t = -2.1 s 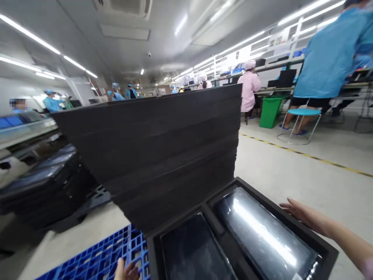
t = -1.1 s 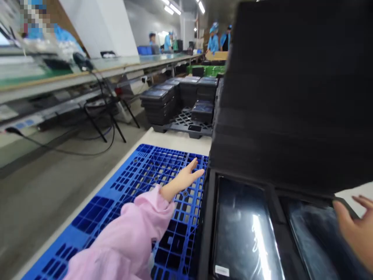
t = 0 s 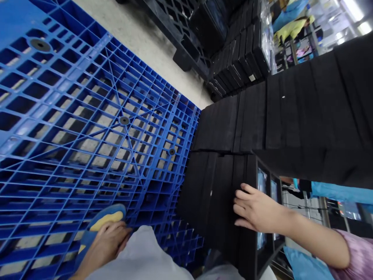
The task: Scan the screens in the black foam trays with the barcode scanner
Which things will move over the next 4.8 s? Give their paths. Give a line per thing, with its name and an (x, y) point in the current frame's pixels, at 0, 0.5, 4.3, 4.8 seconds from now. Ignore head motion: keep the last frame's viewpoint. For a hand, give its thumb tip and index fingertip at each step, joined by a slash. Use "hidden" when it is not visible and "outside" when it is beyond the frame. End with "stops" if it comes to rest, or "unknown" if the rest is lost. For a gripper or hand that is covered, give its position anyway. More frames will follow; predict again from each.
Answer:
left hand: (126, 232)/(133, 233) (125, 233)/(135, 234) (209, 166)/(201, 158) (211, 183)/(200, 171)
right hand: (231, 223)/(235, 211) (219, 210)/(222, 200) unknown

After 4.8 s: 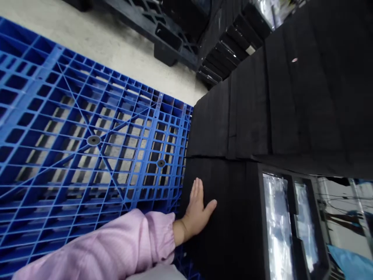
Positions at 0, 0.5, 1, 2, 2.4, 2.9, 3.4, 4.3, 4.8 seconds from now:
stack of black foam trays with screens: (248, 222) (248, 222) (240, 226) (240, 219) (246, 223) (242, 221) (245, 223) (244, 218) (240, 212)
left hand: (211, 200)/(199, 183) (191, 237)/(195, 234) (187, 268)/(194, 259) (184, 269)/(190, 262) (186, 272)/(191, 261) (181, 277)/(188, 263) (179, 277)/(185, 264) (177, 265)/(183, 256) (185, 228)/(195, 215)

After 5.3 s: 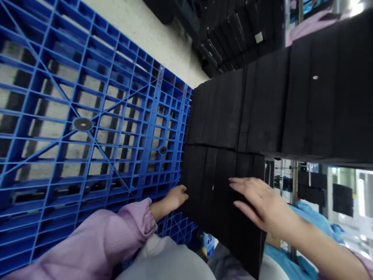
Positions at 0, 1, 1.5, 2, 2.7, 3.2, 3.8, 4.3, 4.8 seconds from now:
stack of black foam trays with screens: (227, 198) (274, 208) (263, 229) (251, 209) (246, 200) (244, 208) (243, 204) (242, 205) (240, 197)
left hand: (186, 197)/(187, 191) (207, 228)/(203, 222) (239, 249)/(226, 236) (267, 272)/(251, 238) (234, 239)/(218, 220) (242, 251)/(225, 220) (225, 233)/(218, 217) (217, 225)/(209, 213) (217, 225)/(210, 215)
right hand: (236, 202)/(228, 190) (256, 279)/(246, 256) outside/(274, 267) (239, 238)/(235, 236) (234, 227)/(232, 226) (216, 221)/(209, 222) (214, 211)/(211, 212) (214, 212)/(212, 213) (196, 198)/(194, 198)

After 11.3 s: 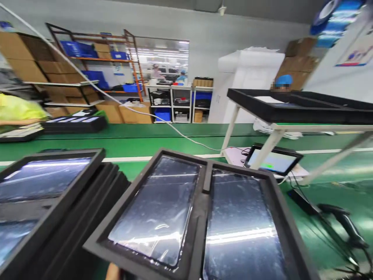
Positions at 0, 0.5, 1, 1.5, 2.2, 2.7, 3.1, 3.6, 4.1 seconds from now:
stack of black foam trays with screens: hidden hidden (208, 234) (211, 222) (212, 216) (209, 212) (208, 210) (207, 207) (202, 206)

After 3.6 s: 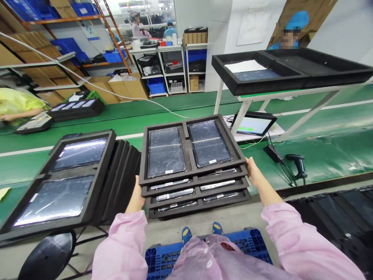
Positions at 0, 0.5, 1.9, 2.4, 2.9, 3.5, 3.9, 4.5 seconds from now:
stack of black foam trays with screens: (194, 163) (191, 163) (172, 138) (179, 152) (188, 168) (188, 171) stops
black handheld barcode scanner: (298, 163) (298, 163) (293, 161) (309, 166) (352, 181) (234, 161) (231, 160) (226, 165)
right hand: (246, 157)/(236, 159) (242, 149)/(228, 152) (293, 166)/(299, 163) unknown

